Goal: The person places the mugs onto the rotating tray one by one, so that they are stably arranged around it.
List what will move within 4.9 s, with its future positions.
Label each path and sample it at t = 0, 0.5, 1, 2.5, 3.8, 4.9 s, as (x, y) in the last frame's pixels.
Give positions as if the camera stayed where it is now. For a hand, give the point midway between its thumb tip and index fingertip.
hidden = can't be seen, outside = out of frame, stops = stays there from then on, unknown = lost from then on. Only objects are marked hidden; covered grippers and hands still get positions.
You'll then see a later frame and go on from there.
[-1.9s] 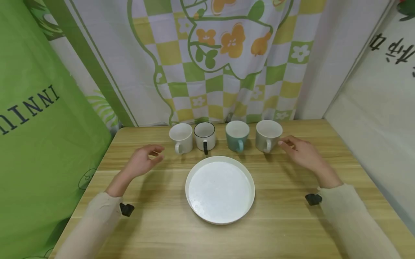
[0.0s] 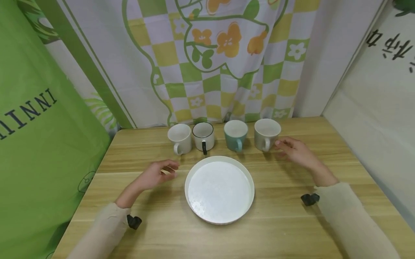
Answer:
left hand: (181, 170) (185, 173) (189, 178) stops

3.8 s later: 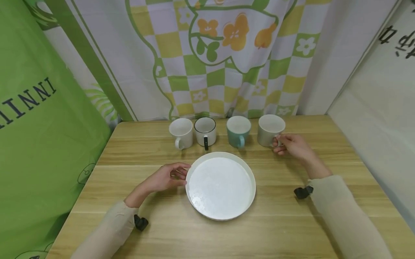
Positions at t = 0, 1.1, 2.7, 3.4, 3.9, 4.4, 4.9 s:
large white mug: (270, 130) (273, 131) (267, 131) (257, 135) (245, 140) (232, 147) (221, 154)
right hand: (277, 138) (280, 140) (278, 146) (271, 150) (261, 156) (250, 162) (239, 167)

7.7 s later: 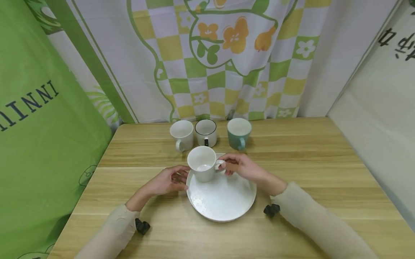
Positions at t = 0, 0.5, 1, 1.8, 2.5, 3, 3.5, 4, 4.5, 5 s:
right hand: (223, 163) (227, 160) (227, 157) (227, 153) (234, 151) (241, 149) (247, 145) (250, 142) (246, 143) (250, 144)

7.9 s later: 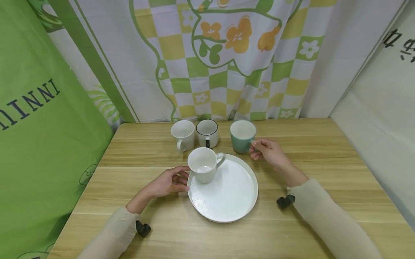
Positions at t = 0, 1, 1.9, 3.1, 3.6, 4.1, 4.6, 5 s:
teal mug: (243, 137) (245, 141) (242, 153) (235, 162) stops
right hand: (254, 145) (258, 152) (260, 167) (253, 173) (251, 170) (251, 165) (252, 159) (252, 158)

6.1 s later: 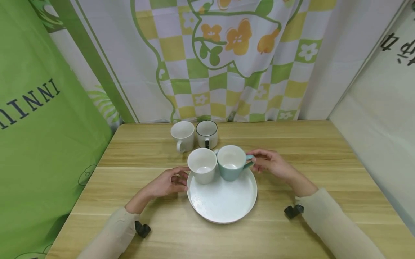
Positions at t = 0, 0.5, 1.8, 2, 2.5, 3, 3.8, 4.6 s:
left hand: (193, 179) (190, 174) (179, 153) (178, 151) (178, 147) (180, 146) (185, 145) (185, 144)
right hand: (252, 157) (256, 157) (260, 170) (258, 174) (256, 178) stops

